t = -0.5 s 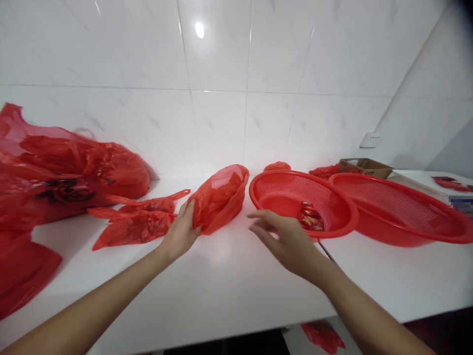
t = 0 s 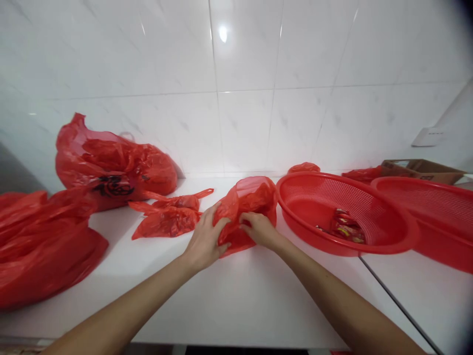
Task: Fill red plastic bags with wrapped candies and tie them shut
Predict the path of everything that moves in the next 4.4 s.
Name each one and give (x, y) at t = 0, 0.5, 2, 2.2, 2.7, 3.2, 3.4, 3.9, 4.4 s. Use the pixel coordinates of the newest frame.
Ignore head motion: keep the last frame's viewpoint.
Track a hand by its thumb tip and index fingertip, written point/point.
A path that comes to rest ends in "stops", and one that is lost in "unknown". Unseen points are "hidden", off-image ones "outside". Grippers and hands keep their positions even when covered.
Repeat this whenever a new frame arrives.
red bag stuffed with spare bags: (246, 211) (247, 199) (246, 190) stops
thin red plastic bag: hidden (267, 225) (273, 291) (275, 289) (297, 293) (320, 334) (307, 315) (320, 326) (303, 321)
red and gold wrapped candies: (349, 233) (349, 233) (349, 233) (349, 233) hidden hidden hidden (305, 256) (280, 280)
left hand: (225, 242)/(229, 223) (236, 209)/(237, 203) (250, 253)/(238, 253) (243, 268)/(235, 258) (236, 270)/(250, 240) (268, 243)/(262, 225) (247, 239)/(236, 223) (255, 271)/(245, 253) (240, 264)/(233, 248)
right hand: (243, 225)/(243, 227) (285, 206)/(283, 210) (313, 309)/(297, 279) (321, 318)/(297, 267) (367, 256)/(342, 238) (334, 239)/(330, 232) (346, 237)/(335, 227) (333, 262)/(312, 234) (317, 316)/(282, 297)

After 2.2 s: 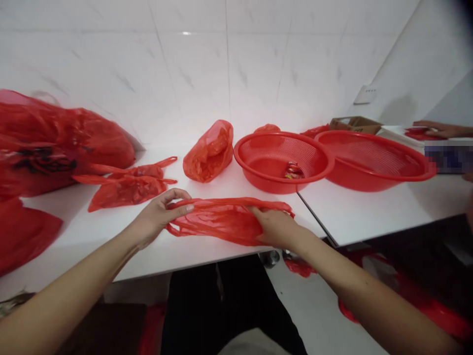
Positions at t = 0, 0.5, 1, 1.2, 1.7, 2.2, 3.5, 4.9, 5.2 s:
thin red plastic bag: (225, 220) (240, 218) (254, 239) (248, 231) (254, 233) (242, 233) (243, 225) (230, 230) (208, 188)
red and gold wrapped candies: (293, 175) hidden hidden hidden (243, 188) (230, 213) (230, 223) (228, 231) hidden
red wrapped candies: (293, 166) (293, 166) (293, 166) (293, 166) (293, 166) (293, 166) (231, 213) (228, 217) hidden
small dark wrapped candy: (271, 178) (271, 178) (271, 178) (271, 178) (271, 178) (271, 178) (271, 178) (221, 235) hidden
left hand: (194, 206)/(189, 203) (189, 210)/(203, 187) (218, 187)/(217, 176) (201, 188)/(193, 179) (207, 209)/(202, 200) (193, 206)/(191, 198) (206, 204)/(195, 177) (177, 211)/(179, 220) (126, 172)/(124, 171)
right hand: (260, 233)/(247, 205) (279, 175)/(269, 169) (280, 182)/(278, 178) (289, 179)/(282, 174) (261, 188)/(248, 171) (253, 229)/(229, 222) (231, 216)/(225, 210) (272, 229)/(259, 214) (279, 130)/(277, 125)

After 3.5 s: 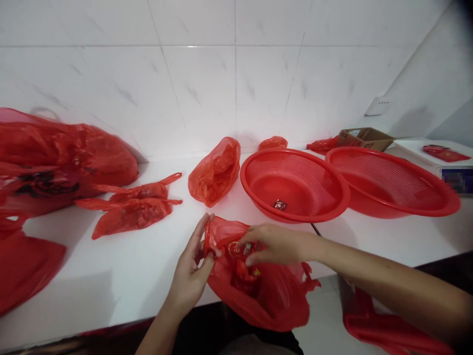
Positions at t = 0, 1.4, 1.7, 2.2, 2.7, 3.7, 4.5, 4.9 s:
thin red plastic bag: (257, 279) (243, 281) (226, 263) (201, 255) (194, 259) (187, 262) (211, 252) (219, 251)
small dark wrapped candy: (280, 205) (229, 267) hidden hidden hidden hidden hidden hidden
left hand: (217, 250)/(205, 216) (187, 260)/(188, 265) (135, 241)/(133, 237) (91, 229)/(89, 205) (131, 206)/(129, 180) (203, 212)/(213, 217) (181, 242)/(191, 237) (184, 246)/(192, 242)
right hand: (245, 270)/(236, 257) (286, 278)/(272, 256) (303, 192)/(298, 178) (289, 163)/(279, 153) (260, 182)/(255, 168) (199, 209)/(186, 202) (242, 228)/(239, 236) (243, 236)/(250, 228)

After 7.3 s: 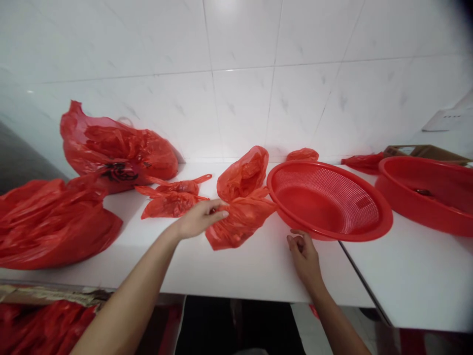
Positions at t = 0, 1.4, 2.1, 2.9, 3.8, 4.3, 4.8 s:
small knotted red plastic bag: (179, 187) (179, 187) (179, 187) (192, 182) (189, 179) stops
red plastic colander: (432, 194) (432, 194) (432, 194) (432, 194) (432, 194) (471, 191) outside
red plastic colander: (327, 200) (327, 200) (327, 200) (327, 200) (327, 200) (327, 200) (381, 206)
thin red plastic bag: (238, 221) (176, 204) (180, 204) (173, 201) stops
left hand: (227, 209)/(225, 215) (187, 206)/(187, 193) (192, 187)/(186, 189) (195, 173)/(194, 171) (228, 218)/(231, 199) (267, 207)/(261, 199) (347, 226)/(335, 209)
right hand: (291, 238)/(291, 234) (285, 240)/(285, 239) (282, 239)/(284, 239) (282, 239)/(282, 239) (465, 215)/(458, 209) (453, 214)/outside outside

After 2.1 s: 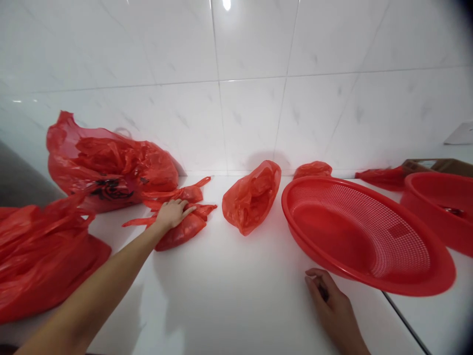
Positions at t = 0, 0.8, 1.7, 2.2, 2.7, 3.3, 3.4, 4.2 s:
small knotted red plastic bag: (180, 194) (194, 200) (190, 194) stops
red plastic colander: (445, 210) (445, 210) (445, 210) outside outside (350, 243) (354, 238) (357, 238)
red plastic colander: (362, 233) (362, 233) (362, 233) (362, 233) (436, 242) outside stops
red bag stuffed with spare bags: (251, 198) (251, 198) (251, 198) (251, 198) (251, 198) (251, 197) (250, 196) (239, 213)
left hand: (195, 207)/(187, 208) (198, 190)/(196, 186) (238, 250)/(241, 225) (291, 242)/(279, 227) (401, 273)/(374, 243) (238, 225)/(238, 209) (233, 224)/(230, 206) (220, 221)/(212, 208)
right hand: (308, 280)/(308, 278) (307, 280)/(306, 279) outside outside outside (413, 311)/(408, 294) (401, 305)/(400, 284) (235, 205)/(237, 206)

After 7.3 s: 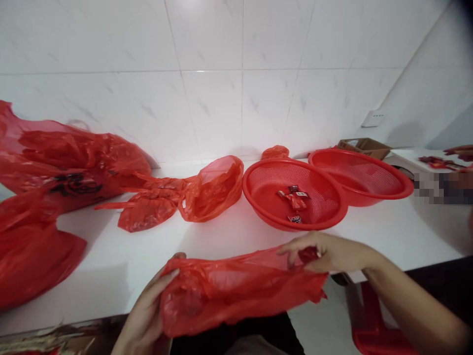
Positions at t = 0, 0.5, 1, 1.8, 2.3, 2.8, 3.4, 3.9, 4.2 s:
thin red plastic bag: (240, 288) (243, 259) (246, 266) (234, 257) (236, 257) (236, 257) (227, 255) (214, 261) (214, 260)
red candy packets with white label: (298, 200) (293, 199) (266, 221) (244, 244) (246, 241) (244, 243) (241, 245) stops
black and white wrapped candy: (294, 219) (294, 219) hidden hidden hidden (232, 240) (226, 277) (222, 280) (224, 276)
small red wrapped candy: (282, 194) (282, 194) (282, 194) (282, 194) (278, 192) (230, 236) (226, 251) stops
small dark red wrapped candy: (293, 188) (293, 188) (293, 188) (293, 188) (293, 188) (293, 188) (285, 198) (274, 196) (236, 227)
left hand: (182, 269)/(184, 261) (196, 255)/(194, 241) (205, 256)/(205, 241) (195, 262)/(195, 240) (193, 258)/(191, 237) (201, 254)/(194, 231) (187, 265)/(170, 243) (171, 265)/(166, 250) (179, 271)/(177, 263)
right hand: (305, 265)/(279, 253) (290, 207)/(287, 195) (270, 224)/(260, 205) unknown

